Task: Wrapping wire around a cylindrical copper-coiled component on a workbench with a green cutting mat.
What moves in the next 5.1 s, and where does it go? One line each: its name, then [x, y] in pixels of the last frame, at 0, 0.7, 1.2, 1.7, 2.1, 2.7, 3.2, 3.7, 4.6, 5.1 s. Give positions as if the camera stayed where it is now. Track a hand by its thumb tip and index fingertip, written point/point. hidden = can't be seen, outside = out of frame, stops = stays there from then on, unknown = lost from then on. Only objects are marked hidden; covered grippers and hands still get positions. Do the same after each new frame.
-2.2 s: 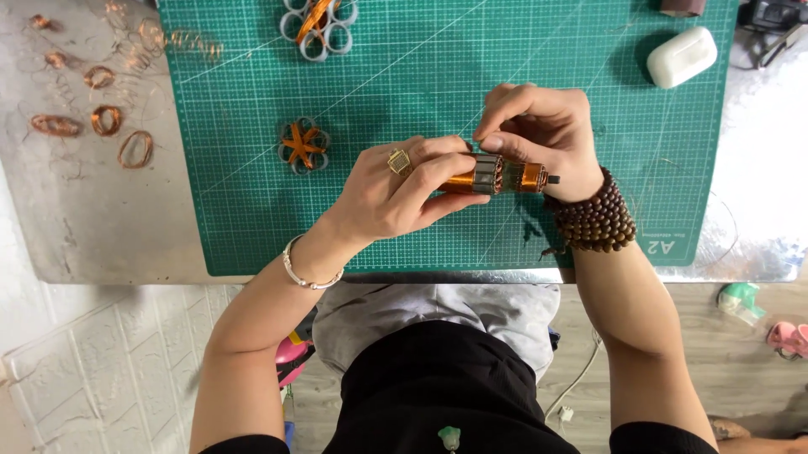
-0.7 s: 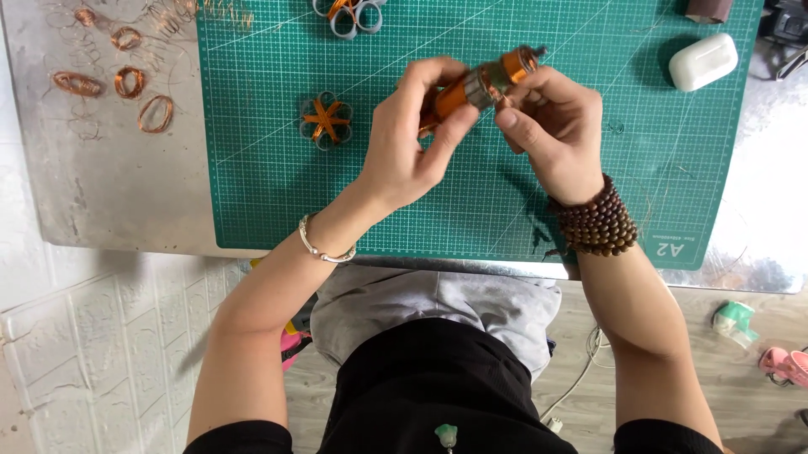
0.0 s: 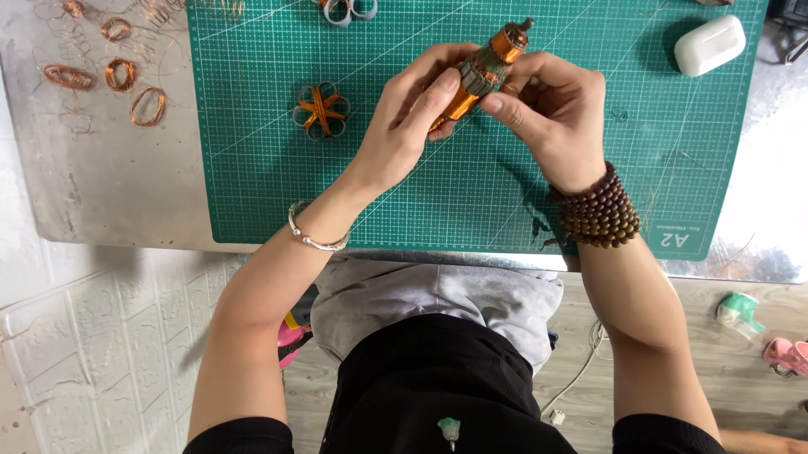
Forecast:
copper-wound motor armature: [481, 74] [461, 62] [466, 67] [465, 63] [472, 61] [479, 62] [477, 84] [476, 97] [485, 128] [491, 131]
left hand: [457, 82]/[484, 63] [435, 63]/[473, 70] [442, 63]/[467, 77] [446, 65]/[468, 71] [456, 71]/[468, 59] [469, 78]/[475, 56] [475, 116]/[483, 88] [478, 119]/[475, 93] [475, 142]/[467, 111] [482, 142]/[477, 103]
right hand: [485, 100]/[492, 88] [497, 79]/[488, 79] [494, 84]/[489, 84] [493, 90]/[482, 83] [498, 75]/[496, 80] [487, 85]/[485, 89] [489, 86]/[486, 84] [472, 84]/[483, 88] [478, 108]/[492, 111] [487, 110]/[500, 113]

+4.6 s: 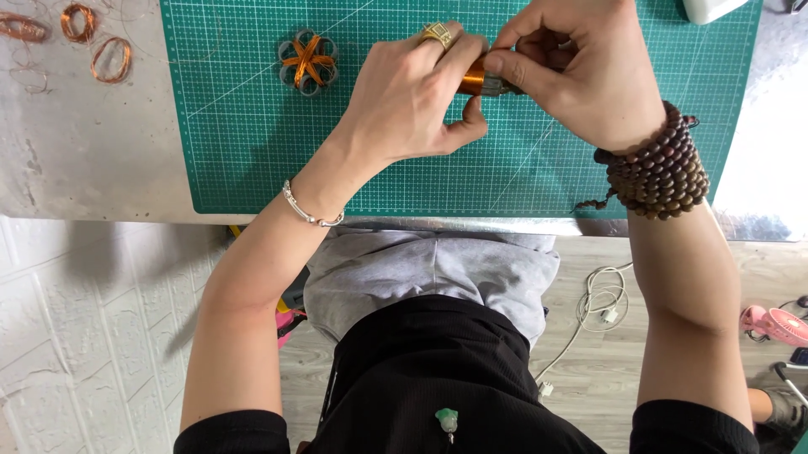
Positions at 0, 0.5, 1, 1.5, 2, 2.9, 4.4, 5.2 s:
copper-wound motor armature: [490, 79] [496, 82] [498, 94] [505, 97] [510, 84] [492, 23] [497, 37] [481, 18]
left hand: [478, 96]/[470, 60] [485, 96]/[481, 50] [482, 105]/[485, 63] [486, 107]/[500, 83] [500, 102]/[495, 77] [481, 38]/outside [484, 46]/[509, 4] [469, 28]/outside
right hand: [483, 56]/[498, 59] [492, 58]/[506, 61] [499, 69]/[506, 67] [497, 62]/[505, 67] [509, 49]/[503, 61] [502, 37]/[509, 44] [492, 56]/[520, 45] [504, 36]/[499, 41]

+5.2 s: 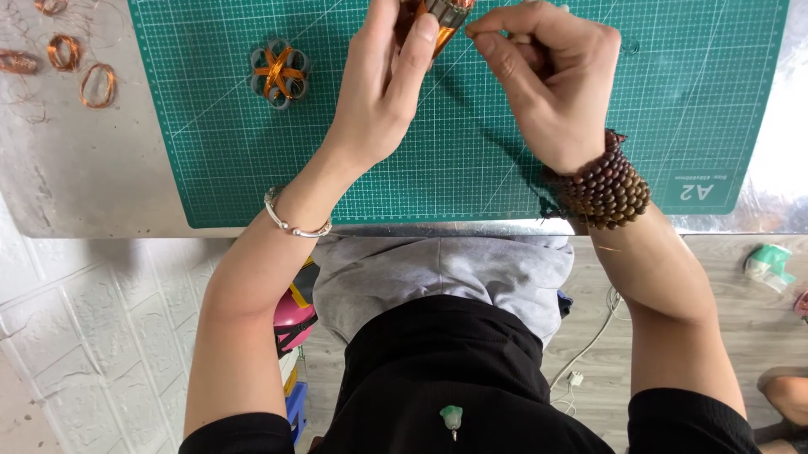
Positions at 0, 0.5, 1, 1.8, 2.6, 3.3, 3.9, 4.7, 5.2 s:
copper-wound motor armature: [446, 13] [473, 50] [471, 64] [489, 83] [453, 24] [462, 26] [461, 58] [462, 72] [481, 104]
left hand: [430, 26]/outside [465, 78]/[471, 16] [460, 84]/[463, 38] [474, 105]/[477, 63] [447, 54]/[437, 34] [452, 42]/[447, 39] [473, 80]/[461, 44] [463, 92]/[452, 62] [477, 121]/[466, 73]
right hand: [476, 29]/[472, 34] [471, 18]/[476, 27] [477, 26]/[489, 36] [492, 42]/[498, 47] [487, 39]/[492, 49] [484, 50]/[487, 57] [470, 46]/[474, 51] [456, 55]/[475, 58] [469, 74]/[492, 74]

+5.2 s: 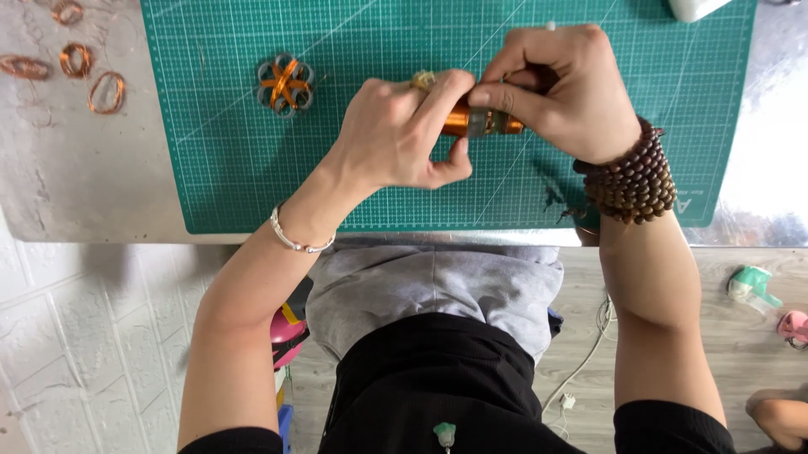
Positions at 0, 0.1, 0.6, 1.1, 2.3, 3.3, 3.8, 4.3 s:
copper-wound motor armature: [476, 121] [478, 122] [470, 116] [476, 121] [466, 70] [490, 72] [465, 72] [443, 41]
left hand: [473, 136]/[462, 93] [468, 139]/[460, 94] [466, 136]/[454, 90] [468, 139]/[460, 102] [465, 93]/[445, 49] [483, 99]/[474, 65] [472, 97]/[439, 56] [452, 74]/[433, 30]
right hand: [466, 94]/[487, 94] [472, 101]/[484, 96] [468, 81]/[475, 82] [485, 76]/[495, 75] [495, 84]/[466, 43] [474, 95]/[476, 58] [506, 78]/[471, 49] [477, 73]/[471, 61]

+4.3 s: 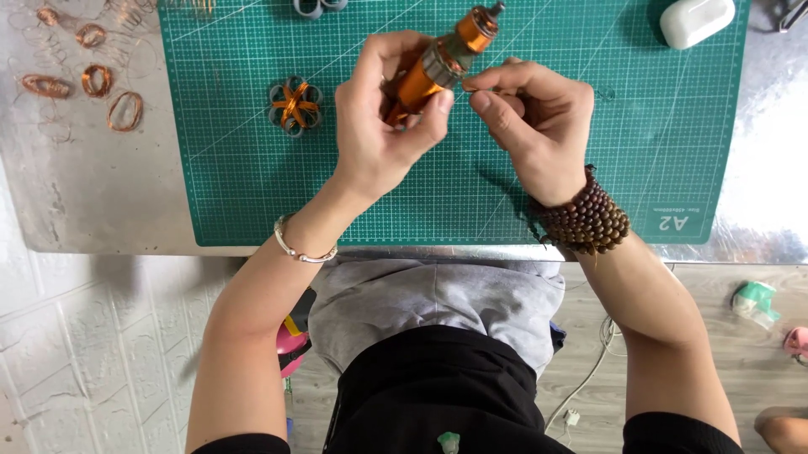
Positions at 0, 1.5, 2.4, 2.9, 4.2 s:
copper-wound motor armature: [442, 66] [471, 118] [481, 141] [480, 143] [444, 60]
left hand: [450, 96]/[433, 55] [464, 134]/[452, 103] [467, 147]/[467, 121] [466, 166]/[474, 122] [429, 73]/[432, 47]
right hand: [474, 95]/[469, 83] [469, 94]/[481, 95] [481, 112]/[488, 107] [473, 112]/[470, 114] [472, 97]/[464, 88]

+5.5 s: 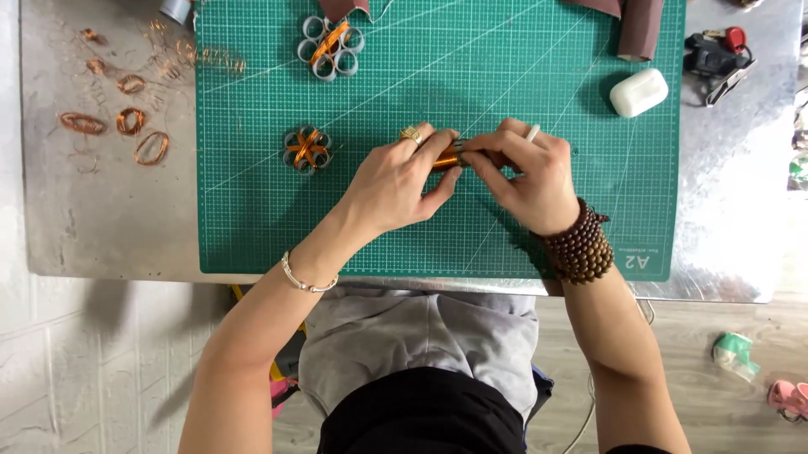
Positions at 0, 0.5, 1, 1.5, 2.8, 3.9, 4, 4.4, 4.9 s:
copper-wound motor armature: [462, 154] [468, 177] [470, 185] [428, 147] [469, 202] [462, 187] [465, 184] [466, 174] [465, 164]
left hand: [461, 172]/[455, 142] [462, 196]/[461, 169] [459, 202]/[462, 175] [416, 162]/[434, 118] [453, 220]/[473, 177] [448, 202]/[463, 170] [447, 199]/[462, 168] [454, 193]/[463, 156] [458, 181]/[459, 143]
right hand: [466, 150]/[466, 148] [470, 152]/[476, 151] [467, 152]/[474, 152] [488, 142]/[492, 147] [490, 114]/[483, 125] [468, 148]/[461, 123] [463, 155]/[451, 131] [485, 156]/[449, 139] [467, 157]/[457, 144]

